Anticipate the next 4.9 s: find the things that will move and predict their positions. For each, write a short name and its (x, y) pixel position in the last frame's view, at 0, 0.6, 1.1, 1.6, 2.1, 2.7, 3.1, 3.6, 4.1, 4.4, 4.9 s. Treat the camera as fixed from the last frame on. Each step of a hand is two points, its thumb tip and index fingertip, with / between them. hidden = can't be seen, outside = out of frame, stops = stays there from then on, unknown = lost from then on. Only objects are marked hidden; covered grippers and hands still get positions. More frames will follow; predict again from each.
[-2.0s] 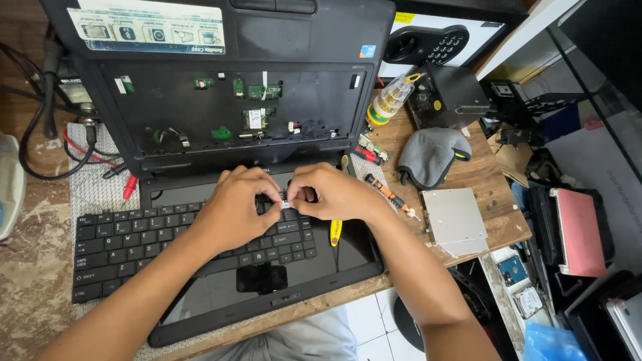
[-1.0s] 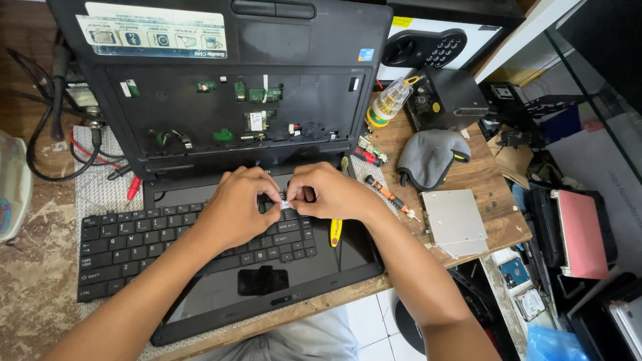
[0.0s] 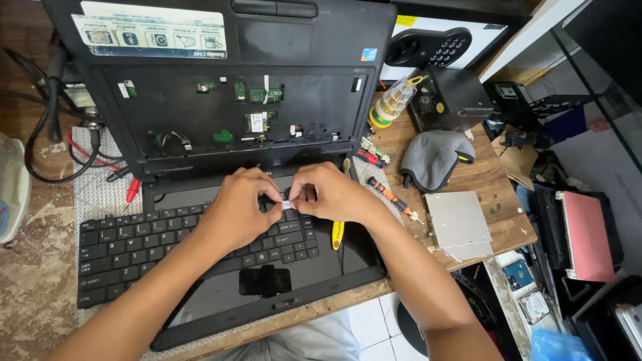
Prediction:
left hand: (279, 207)/(279, 200) (282, 208)/(278, 207) (278, 199)/(277, 199) (271, 195)/(273, 181) (273, 203)/(276, 175) (271, 209)/(276, 204) (275, 209)/(276, 206) (275, 207)/(276, 204) (276, 207)/(276, 203) (277, 207)/(278, 196) (275, 210)/(277, 210)
right hand: (296, 205)/(293, 203) (295, 202)/(294, 202) (284, 201)/(281, 200) (278, 195)/(273, 192) (289, 195)/(285, 195) (291, 207)/(292, 207) (292, 206)/(291, 206) (293, 205)/(290, 206) (292, 202)/(291, 204) (293, 201)/(291, 196) (291, 197)/(288, 190)

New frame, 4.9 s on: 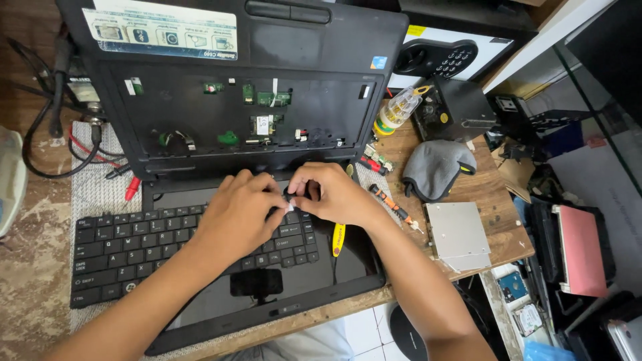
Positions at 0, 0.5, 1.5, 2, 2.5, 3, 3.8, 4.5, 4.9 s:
left hand: (277, 214)/(278, 213) (275, 221)/(277, 213) (276, 218)/(274, 214) (258, 213)/(260, 201) (249, 205)/(249, 197) (271, 206)/(275, 179) (277, 196)/(278, 170) (272, 200)/(284, 176) (270, 193)/(280, 174)
right hand: (294, 201)/(291, 194) (301, 200)/(298, 194) (292, 200)/(290, 195) (292, 201)/(289, 194) (298, 193)/(294, 189) (286, 196)/(276, 191) (282, 201)/(274, 177) (288, 192)/(283, 176) (290, 187)/(283, 180)

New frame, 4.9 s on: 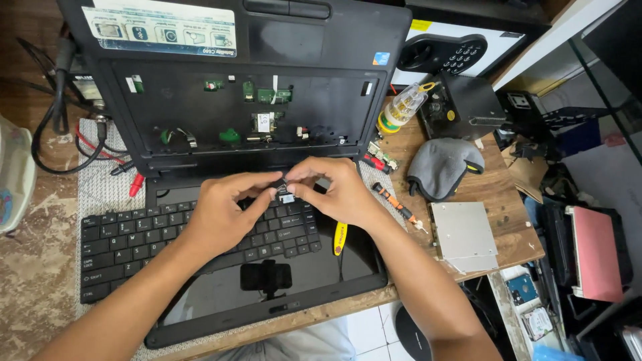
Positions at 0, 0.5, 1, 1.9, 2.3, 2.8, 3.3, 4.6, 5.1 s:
left hand: (271, 192)/(280, 172) (273, 194)/(274, 165) (275, 192)/(279, 179) (267, 196)/(277, 186) stops
right hand: (290, 186)/(283, 179) (289, 187)/(278, 178) (290, 190)/(282, 188) (293, 197)/(281, 181) (293, 188)/(284, 186) (296, 189)/(291, 188) stops

